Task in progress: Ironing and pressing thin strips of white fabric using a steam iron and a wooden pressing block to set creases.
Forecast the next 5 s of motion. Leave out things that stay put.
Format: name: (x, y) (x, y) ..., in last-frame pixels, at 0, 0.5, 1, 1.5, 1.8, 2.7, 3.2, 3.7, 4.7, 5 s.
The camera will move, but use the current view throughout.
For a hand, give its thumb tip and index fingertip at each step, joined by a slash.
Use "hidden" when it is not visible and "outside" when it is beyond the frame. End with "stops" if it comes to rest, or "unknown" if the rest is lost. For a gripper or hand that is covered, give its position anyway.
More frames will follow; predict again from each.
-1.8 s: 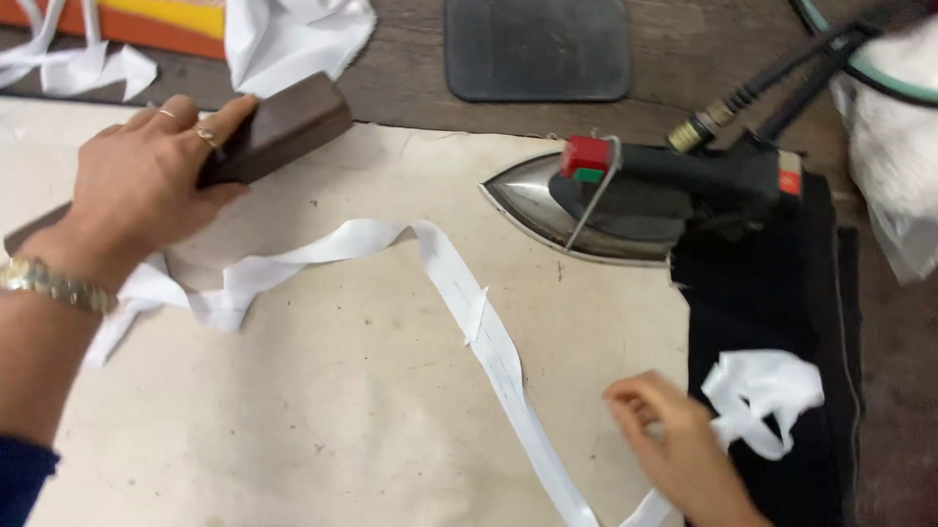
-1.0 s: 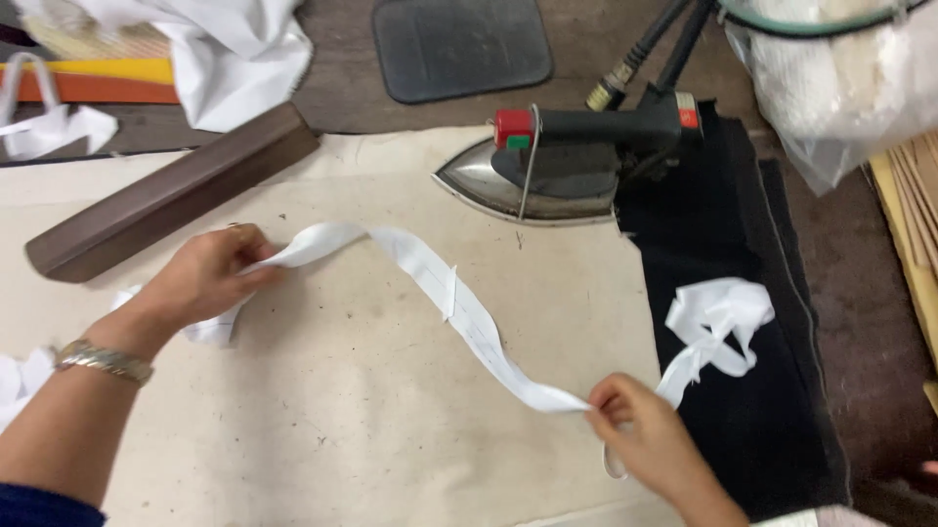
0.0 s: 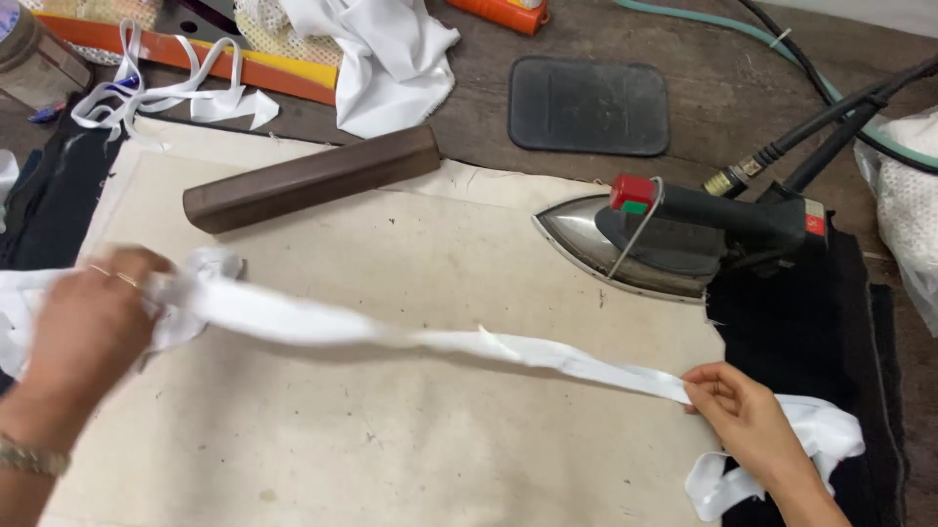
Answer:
long white fabric strip: (495, 347) (497, 355) (505, 361) (494, 344) (489, 348) (520, 358) (528, 357) stops
left hand: (162, 315)/(163, 274) (320, 343)/(316, 334) (329, 370)/(323, 363) (310, 293)/(304, 286) (330, 287)/(332, 264) (506, 346)/(506, 334) (502, 338)/(512, 335) (501, 342)/(517, 333) stops
right hand: (687, 389)/(680, 385) (686, 399)/(682, 400) (705, 398)/(703, 409) (695, 393)/(692, 394) (716, 405)/(711, 384) (580, 354)/(572, 350) (568, 349)/(572, 348) (566, 351)/(571, 347) (565, 352)/(570, 350) (659, 284)/(658, 282)

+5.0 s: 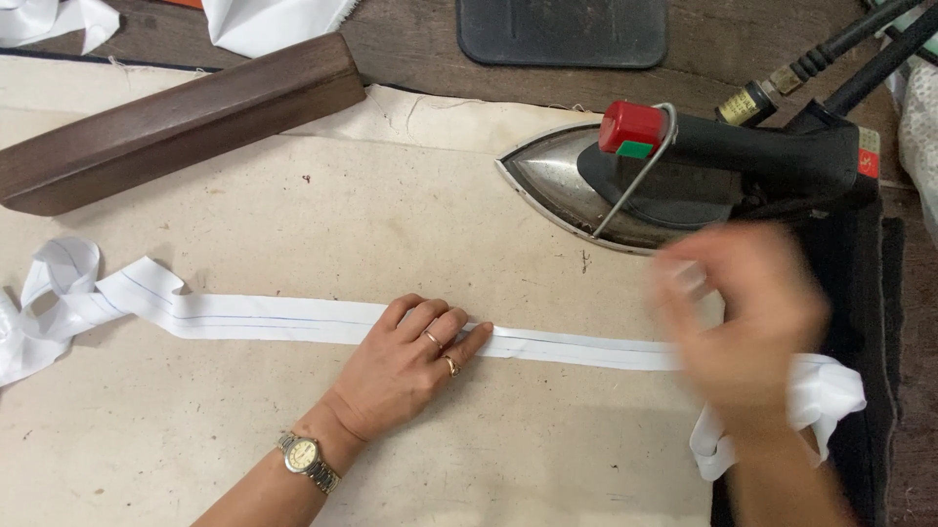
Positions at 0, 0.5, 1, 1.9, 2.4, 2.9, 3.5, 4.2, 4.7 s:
long white fabric strip: (501, 343) (496, 344) (493, 344) (465, 341) (463, 341) (460, 341) stops
steam iron with red button: (686, 176) (672, 181) (680, 262) (669, 268) (669, 269) (667, 269) (649, 268) (627, 267) (624, 267)
left hand: (458, 336)/(486, 324) (452, 340)/(482, 324) (451, 340)/(482, 324) (441, 327)/(449, 304) (433, 325)/(436, 324) (427, 332)/(443, 325) (429, 334)/(445, 322) (422, 339)/(431, 328) (394, 326)/(412, 319)
right hand: (667, 259)/(666, 258) (642, 175)/(670, 180) (678, 280)/(699, 280) (651, 298)/(674, 289) (654, 297)/(671, 289) (650, 296)/(670, 289) (630, 298)/(649, 292) (602, 300)/(624, 293) (595, 299)/(619, 293)

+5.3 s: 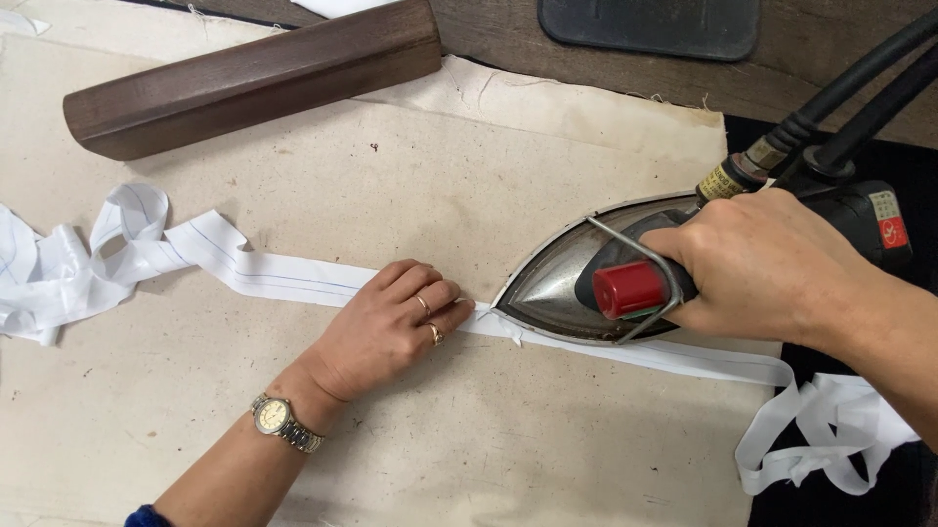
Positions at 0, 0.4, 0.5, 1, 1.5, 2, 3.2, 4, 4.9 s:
long white fabric strip: (511, 331) (512, 331) (514, 331) (513, 333) (512, 333) (510, 334) (506, 335) (501, 334) (431, 311)
steam iron with red button: (690, 268) (679, 265) (681, 263) (671, 260) (671, 258) (655, 257) (632, 255) (623, 253) (607, 251)
left hand: (457, 308)/(467, 303) (456, 307)/(465, 302) (456, 306)/(467, 302) (446, 306)/(468, 292) (426, 305)/(449, 295) (426, 308)/(450, 292) (402, 301)/(427, 287) (386, 300)/(403, 288) (237, 267)/(223, 247)
right hand: (659, 300)/(684, 292) (646, 296)/(678, 287) (654, 290)/(681, 286) (648, 286)/(673, 281) (649, 288)/(667, 279) (630, 288)/(649, 276) (610, 284)/(627, 273) (603, 282)/(613, 272) (590, 281)/(604, 275)

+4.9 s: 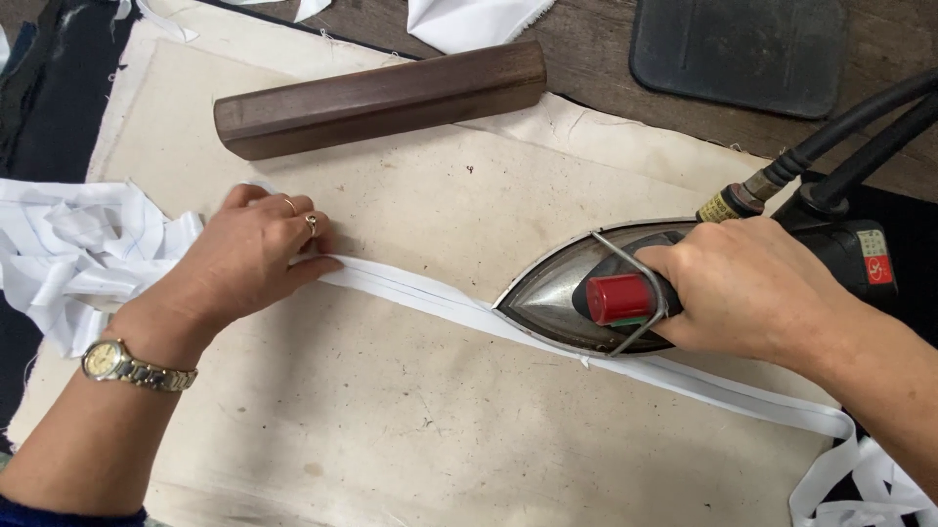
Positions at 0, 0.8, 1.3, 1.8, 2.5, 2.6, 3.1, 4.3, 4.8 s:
long white fabric strip: (498, 324) (498, 324) (495, 326) (495, 326) (493, 328) (493, 327) (489, 327) (475, 327) (471, 327)
steam iron with red button: (689, 285) (687, 285) (684, 285) (684, 284) (669, 282) (664, 280) (655, 279) (631, 275) (625, 273)
left hand: (329, 263)/(319, 244) (436, 299)/(448, 295) (431, 296)/(447, 292) (445, 299)/(458, 292) (445, 302)/(458, 292) (445, 302)/(458, 292) (421, 289)/(439, 281) (401, 290)/(420, 279) (398, 293)/(421, 279)
right hand: (669, 311)/(683, 308) (667, 310)/(684, 307) (661, 310)/(677, 305) (665, 310)/(680, 306) (643, 306)/(659, 302) (638, 306)/(650, 300) (622, 304)/(635, 294) (601, 300)/(608, 289) (594, 299)/(604, 288)

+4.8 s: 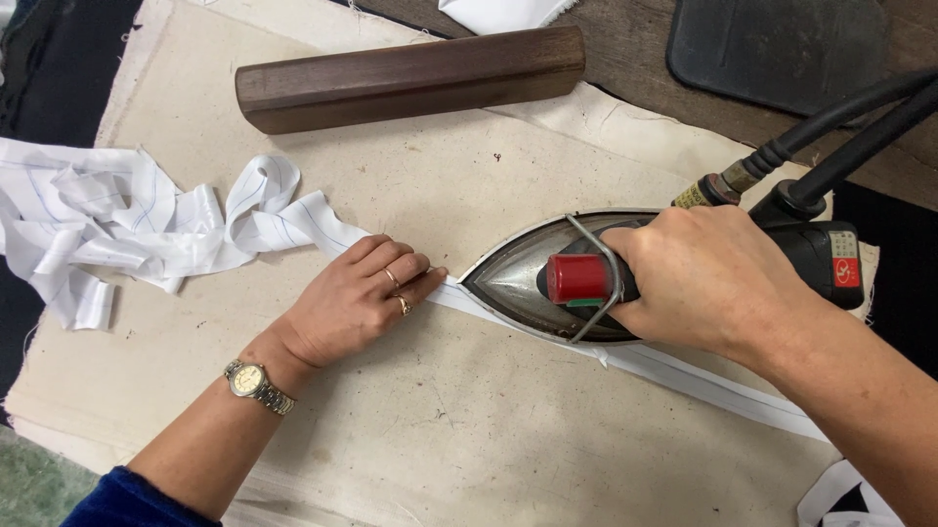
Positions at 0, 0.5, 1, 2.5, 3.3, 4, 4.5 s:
long white fabric strip: (498, 322) (566, 345) stops
steam iron with red button: (658, 275) (650, 274) (647, 272) (699, 282) (794, 306) (875, 306) (870, 290)
dark brown wooden pressing block: (410, 79) (410, 79) (401, 89) (335, 221) (438, 250) (497, 271) (581, 301)
left hand: (420, 282)/(443, 270) (418, 225)/(428, 217) (438, 139)/(460, 54) (365, 271)/(412, 208) (460, 294)/(507, 241) (512, 313)/(564, 266) (592, 348)/(644, 293)
right hand: (624, 299)/(634, 289) (615, 305)/(628, 280) (611, 301)/(635, 297) (660, 312)/(682, 310) (789, 327)/(796, 331) (858, 310)/(883, 324) (853, 272)/(864, 263)

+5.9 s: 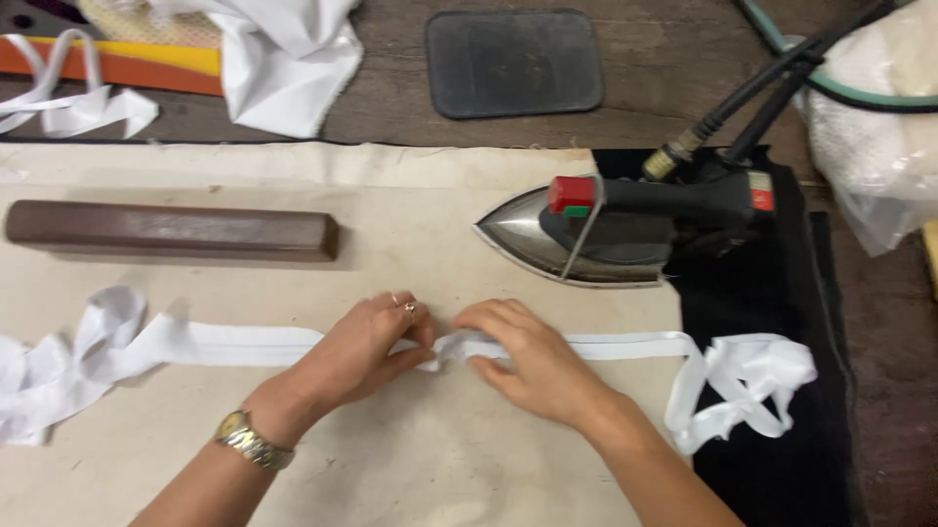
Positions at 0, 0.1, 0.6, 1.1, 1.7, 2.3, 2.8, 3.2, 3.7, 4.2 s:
long white fabric strip: (446, 348) (453, 361) (497, 350) (489, 298) (473, 324) (464, 324) (458, 348) (465, 347) (494, 349) (503, 353)
dark brown wooden pressing block: (173, 231) (173, 231) (173, 231) (173, 231) (173, 231) (173, 231) (173, 231) (184, 220) (199, 213) (199, 213)
left hand: (429, 359)/(425, 352) (447, 369)/(441, 363) (315, 362)/(312, 349) (174, 351)/(197, 324) (280, 393)/(282, 384) (130, 346)/(153, 339) (106, 324)/(116, 321) (202, 250)/(216, 190) (469, 333)/(479, 306) (480, 332)/(484, 326)
right hand: (474, 361)/(450, 325) (467, 378)/(448, 332) (699, 365)/(690, 359) (700, 375)/(701, 344) (745, 377)/(731, 357) (731, 386)/(714, 355) (749, 390)/(717, 352) (642, 345)/(629, 336) (555, 339)/(549, 336) (552, 339)/(547, 334)

